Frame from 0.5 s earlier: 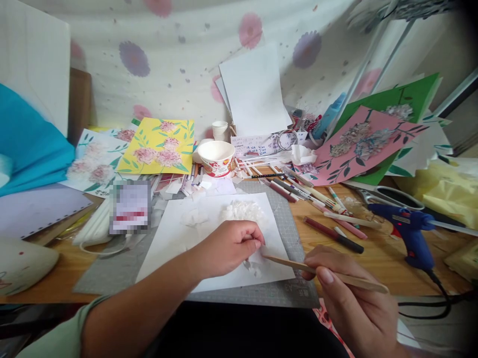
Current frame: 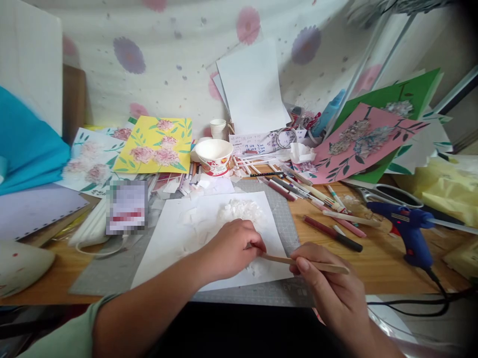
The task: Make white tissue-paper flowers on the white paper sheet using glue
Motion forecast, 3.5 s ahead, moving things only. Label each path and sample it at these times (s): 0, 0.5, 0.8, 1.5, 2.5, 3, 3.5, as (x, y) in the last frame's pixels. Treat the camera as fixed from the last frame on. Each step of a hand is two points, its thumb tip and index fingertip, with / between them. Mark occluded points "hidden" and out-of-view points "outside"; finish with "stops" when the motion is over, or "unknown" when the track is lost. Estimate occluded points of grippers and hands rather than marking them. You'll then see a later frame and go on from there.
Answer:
wooden craft stick: (305, 264) (286, 261) (278, 255) (295, 265) (310, 268) (300, 262) (292, 263)
left hand: (256, 250)/(266, 258) (247, 259)/(248, 262) (249, 263)/(247, 263) (244, 263)/(252, 265) (243, 269)/(257, 267) (247, 282)/(258, 272) (256, 297)/(264, 269)
right hand: (300, 259)/(291, 264) (278, 253)/(278, 266) (271, 249)/(271, 263) (289, 260)/(281, 268) (303, 265)/(290, 263) (290, 257)/(282, 257) (284, 261)/(275, 257)

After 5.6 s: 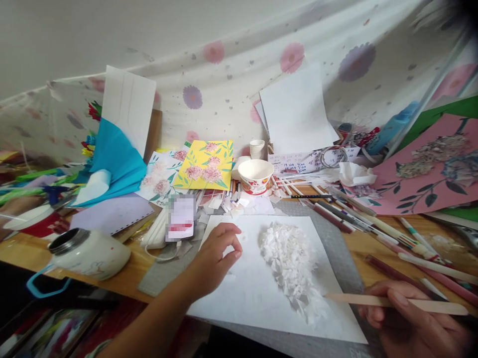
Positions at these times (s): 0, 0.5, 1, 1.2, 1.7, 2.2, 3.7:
wooden craft stick: hidden (396, 304) (402, 356) (408, 352) (376, 350) outside (353, 286)
small white tissue piece: (235, 244) (270, 281) (299, 294) (300, 291) (299, 300) (302, 302) (307, 297)
left hand: (238, 250)/(237, 256) (266, 280)/(272, 290) (287, 293)/(296, 306) (288, 293)/(296, 305) (288, 296)/(296, 305) (289, 295)/(295, 305) (299, 307)/(309, 301)

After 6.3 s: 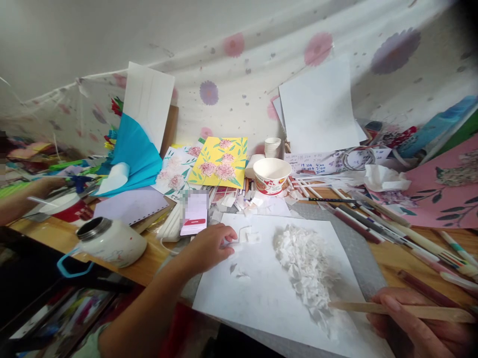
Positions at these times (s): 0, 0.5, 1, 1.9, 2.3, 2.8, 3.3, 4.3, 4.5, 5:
wooden craft stick: hidden hidden (393, 307) (460, 347) outside (379, 337) (420, 324) (406, 332) (399, 333) (398, 321)
small white tissue piece: (232, 242) (230, 247) (276, 284) (332, 303) (327, 310) (319, 305) (324, 313) (326, 317) stops
left hand: (229, 250)/(235, 242) (230, 256)/(228, 249) (279, 274)/(279, 284) (328, 300)/(330, 310) (329, 302)/(330, 310) (316, 310)/(317, 306) (307, 308)/(315, 319) (312, 328)/(323, 331) (312, 325)/(320, 324) (314, 331)/(319, 332)

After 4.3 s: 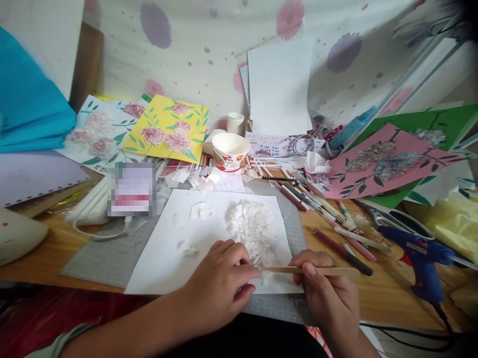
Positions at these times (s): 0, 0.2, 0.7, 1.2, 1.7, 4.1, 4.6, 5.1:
wooden craft stick: (311, 271) (307, 272) (307, 264) (307, 270) (320, 261) hidden hidden (319, 255)
bunch of white tissue squares: hidden hidden hidden hidden hidden (212, 177) (213, 174) (206, 213)
left hand: (249, 284)/(257, 284) (249, 282)/(256, 280) (250, 286)/(255, 286) (253, 294)/(264, 280) (254, 293)/(262, 274) (217, 184)/(222, 169) (219, 171)/(220, 173) (202, 214)/(211, 214)
right hand: (306, 262)/(297, 269) (299, 265)/(289, 272) (300, 258)/(292, 266) (300, 264)/(293, 270) (318, 252)/(313, 261) unknown

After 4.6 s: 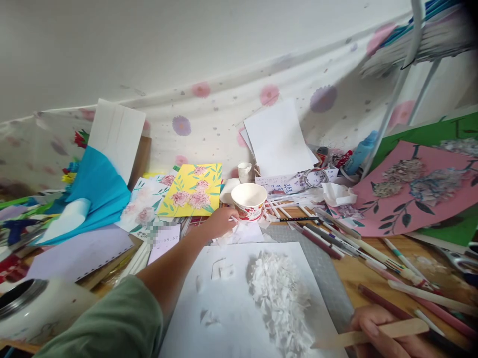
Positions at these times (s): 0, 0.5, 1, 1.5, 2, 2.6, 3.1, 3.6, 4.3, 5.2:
wooden craft stick: hidden (374, 334) (378, 338) (378, 339) (378, 341) (391, 357) outside outside (371, 356) outside
bunch of white tissue squares: (232, 225) (228, 272) (229, 298) (221, 277) stops
small white tissue piece: hidden hidden hidden hidden (239, 305) (277, 340) (295, 351) (289, 340) (302, 352) outside
left hand: (237, 221)/(238, 222) (224, 274)/(233, 273) (229, 314)/(233, 300) (225, 291)/(227, 297) (230, 305)/(243, 307) (266, 334)/(275, 336) (291, 343)/(297, 351) (285, 343)/(293, 344) (294, 331)/(298, 342) outside

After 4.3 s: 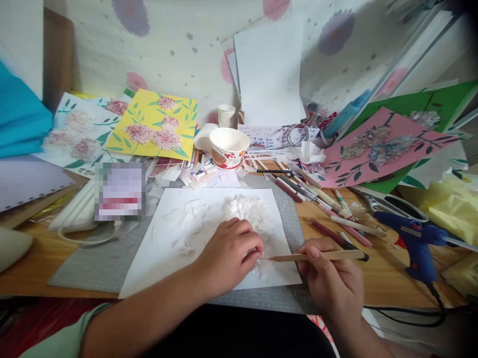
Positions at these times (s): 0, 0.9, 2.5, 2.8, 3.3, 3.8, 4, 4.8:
wooden craft stick: (315, 257) (297, 262) (287, 241) stops
blue hot glue gun: (415, 237) (415, 237) (425, 241) (372, 293) (292, 284) (290, 284) (291, 283) (292, 298)
left hand: (257, 250)/(259, 256) (250, 291)/(258, 281) (238, 266)/(248, 266) (246, 254)/(245, 263) (244, 248)/(247, 253) (241, 247)/(246, 253) (240, 247)/(247, 253) (236, 243)/(246, 246)
right hand: (310, 249)/(302, 258) (294, 255)/(286, 265) (396, 243)/(399, 244) (345, 292)/(346, 287) (309, 280)/(309, 289) (304, 279)/(310, 292) (309, 280)/(310, 289) (304, 294)/(308, 302)

